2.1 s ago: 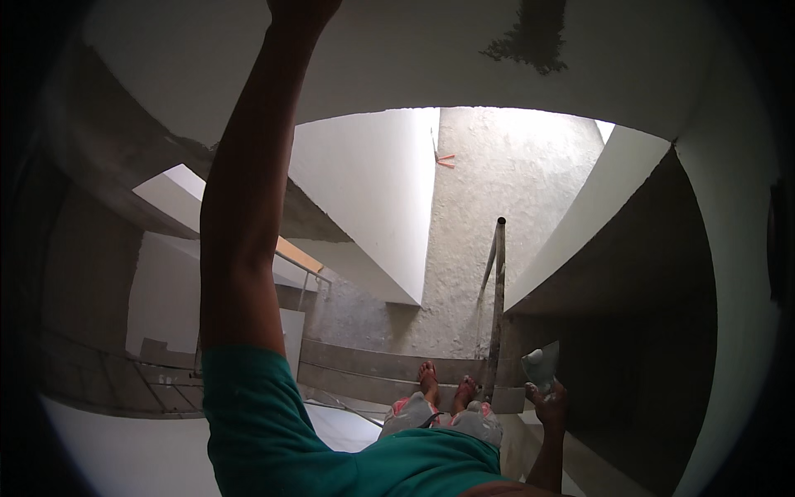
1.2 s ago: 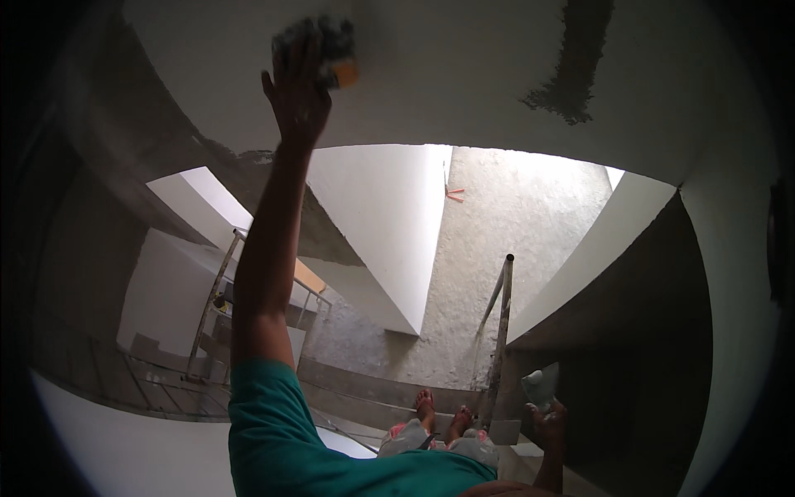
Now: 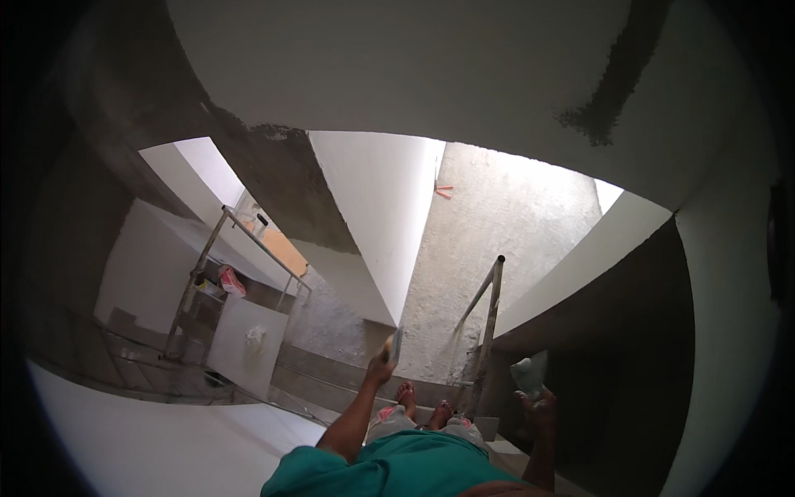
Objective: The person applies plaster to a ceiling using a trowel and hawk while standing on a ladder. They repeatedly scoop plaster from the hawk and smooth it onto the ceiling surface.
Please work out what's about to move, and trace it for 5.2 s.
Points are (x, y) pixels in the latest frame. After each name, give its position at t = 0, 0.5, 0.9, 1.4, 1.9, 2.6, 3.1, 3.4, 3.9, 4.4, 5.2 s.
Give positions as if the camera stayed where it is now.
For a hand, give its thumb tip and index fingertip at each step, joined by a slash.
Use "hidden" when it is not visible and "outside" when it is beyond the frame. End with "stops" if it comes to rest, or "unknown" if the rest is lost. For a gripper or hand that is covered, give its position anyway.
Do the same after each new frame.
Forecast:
wide plastering blade with orange grip: (393, 348) (333, 391) (350, 319) (362, 323) (372, 342) (350, 371) (329, 408) (326, 409) (327, 446) (288, 395) (301, 376)
triangular metal putty knife: (530, 375) (476, 357) (434, 339) (417, 313) (480, 307) (464, 329) (472, 339) (476, 338) (465, 344) (416, 359) (381, 359)
left hand: (392, 361)/(388, 351) (337, 396)/(337, 395) (350, 338)/(343, 319) (365, 354)/(361, 336) (367, 363)/(367, 349) (350, 383)/(347, 382) (334, 411)/(330, 413) (330, 414)/(327, 414) (328, 446)/(327, 450) (283, 395)/(300, 400) (309, 385)/(307, 380)
right hand: (519, 394)/(526, 387) (472, 380)/(479, 366) (432, 367)/(437, 357) (425, 343)/(429, 329) (471, 338)/(476, 326) (456, 353)/(466, 347) (465, 364)/(479, 358) (473, 363)/(480, 354) (465, 366)/(472, 358) (413, 378)/(429, 369) (385, 375)/(386, 366)

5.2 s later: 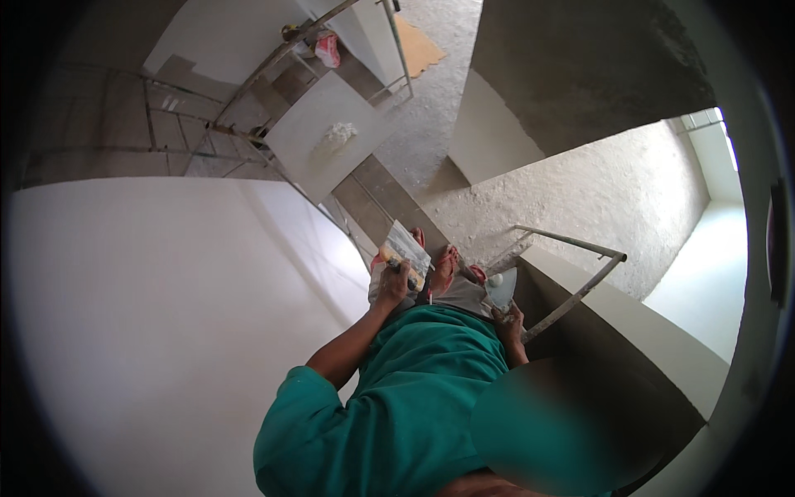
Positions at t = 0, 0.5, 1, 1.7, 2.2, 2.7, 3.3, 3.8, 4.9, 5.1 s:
wide plastering blade with orange grip: (405, 255) (352, 208) (314, 201) (324, 170) (346, 173) (359, 185) (327, 166) (347, 175) (333, 172) (354, 175)
triangular metal putty knife: (501, 290) (492, 292) (483, 249) (461, 178) (462, 175) (464, 180) (467, 184) stops
left hand: (412, 274)/(410, 262) (354, 230)/(350, 215) (319, 207)/(320, 206) (318, 176)/(320, 168) (337, 177)/(343, 173) (359, 190)/(359, 181) (327, 173)/(327, 168) (352, 181)/(348, 171) (340, 175)/(339, 169) (357, 181)/(353, 171)
right hand: (495, 311)/(500, 300) (483, 305)/(490, 296) (473, 266)/(480, 258) (458, 197)/(468, 189) (459, 192)/(465, 186) (463, 196)/(469, 185) (464, 200)/(471, 189) (460, 198)/(467, 188) (461, 202)/(467, 194) (464, 204)/(472, 196)

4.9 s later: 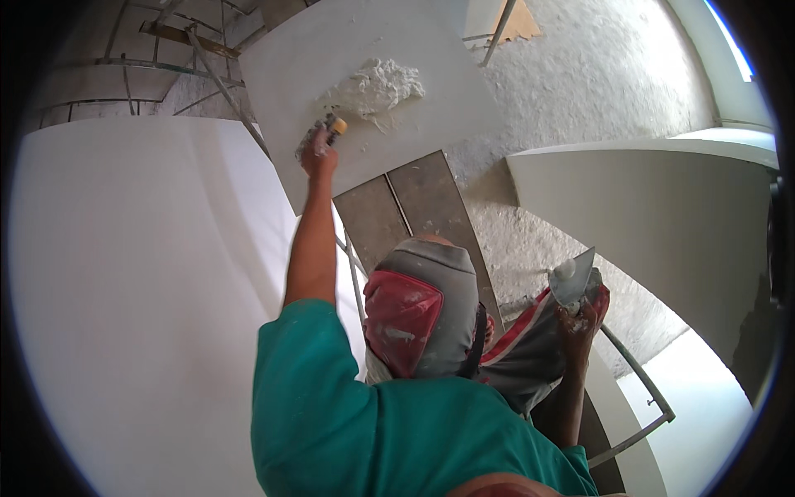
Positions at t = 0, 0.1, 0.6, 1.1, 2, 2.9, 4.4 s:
wide plastering blade with orange grip: (323, 135) (360, 152) (376, 177) (366, 154) (644, 326) (339, 212) outside
triangular metal putty knife: (573, 278) (573, 277) (568, 274) (566, 263) (641, 244) hidden outside
left hand: (335, 145)/(336, 131) (363, 164)/(362, 144) (357, 181)/(358, 169) (354, 168)/(355, 159) (603, 372)/(687, 281) (292, 289)/(297, 217) outside
right hand: (559, 310)/(573, 296) (558, 310)/(576, 297) (561, 307)/(580, 293) (557, 296)/(576, 285) (615, 343)/(632, 304) unknown

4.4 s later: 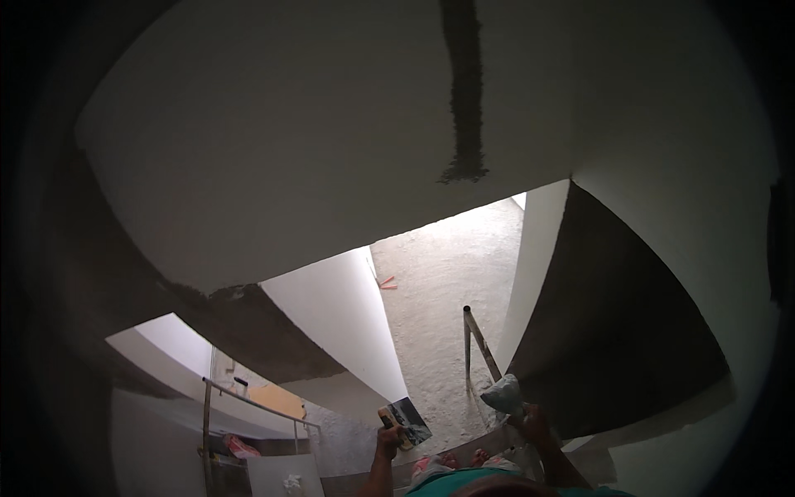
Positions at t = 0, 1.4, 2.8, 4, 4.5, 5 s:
wide plastering blade with orange grip: (405, 422) (475, 361) hidden (447, 158) stops
triangular metal putty knife: (504, 395) hidden (552, 366) (565, 369) stops
left hand: (398, 429)/(403, 430) (463, 371)/(471, 357) outside (435, 178)/(458, 147) outside outside
right hand: (504, 421)/(512, 411) (505, 357)/(511, 328) (554, 384)/(560, 382) (570, 387)/(574, 383) (560, 391)/(566, 388) (567, 388)/(573, 384)

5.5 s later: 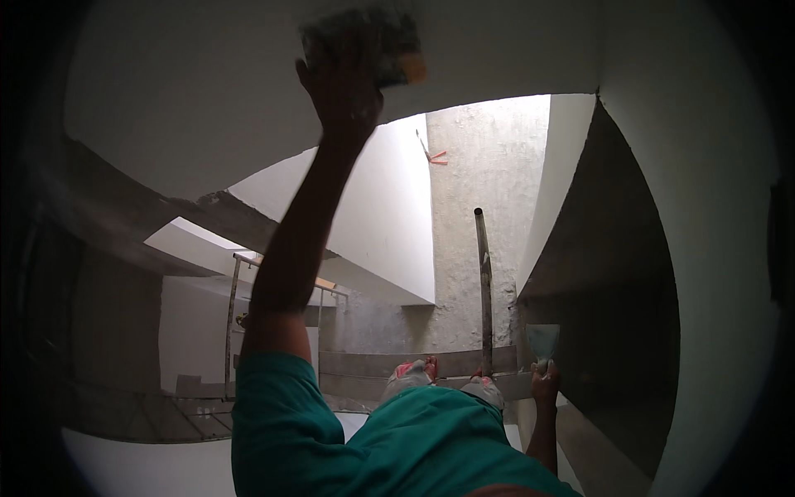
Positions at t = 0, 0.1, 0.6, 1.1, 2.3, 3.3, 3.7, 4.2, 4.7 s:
wide plastering blade with orange grip: (366, 50) (375, 82) (347, 68) hidden (351, 121) (305, 23) (379, 157) hidden hidden
left hand: (366, 82)/(374, 29) (374, 106)/(383, 62) (337, 97)/(350, 51) unknown
right hand: (535, 365)/(546, 360) (536, 370)/(546, 364) (535, 365)/(546, 361) (525, 367)/(536, 365) (537, 373)/(546, 368) (536, 369)/(544, 371) (541, 374)/(550, 376) (530, 360)/(540, 360) (533, 369)/(544, 367)

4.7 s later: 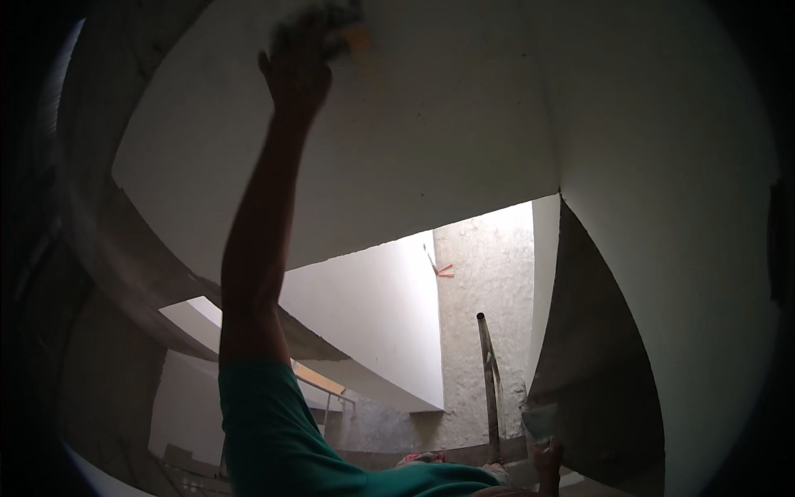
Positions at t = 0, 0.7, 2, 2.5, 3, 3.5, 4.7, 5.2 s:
wide plastering blade with orange grip: (323, 31) (339, 61) (367, 122) (396, 268) (275, 38) (283, 81) (349, 225) hidden
left hand: (314, 56)/(324, 15) (330, 84)/(345, 46) (360, 141)/(375, 101) (389, 285)/(402, 258) (255, 55)/(266, 21) (266, 110)/(279, 67) (342, 244)/(352, 212) (260, 3)/outside

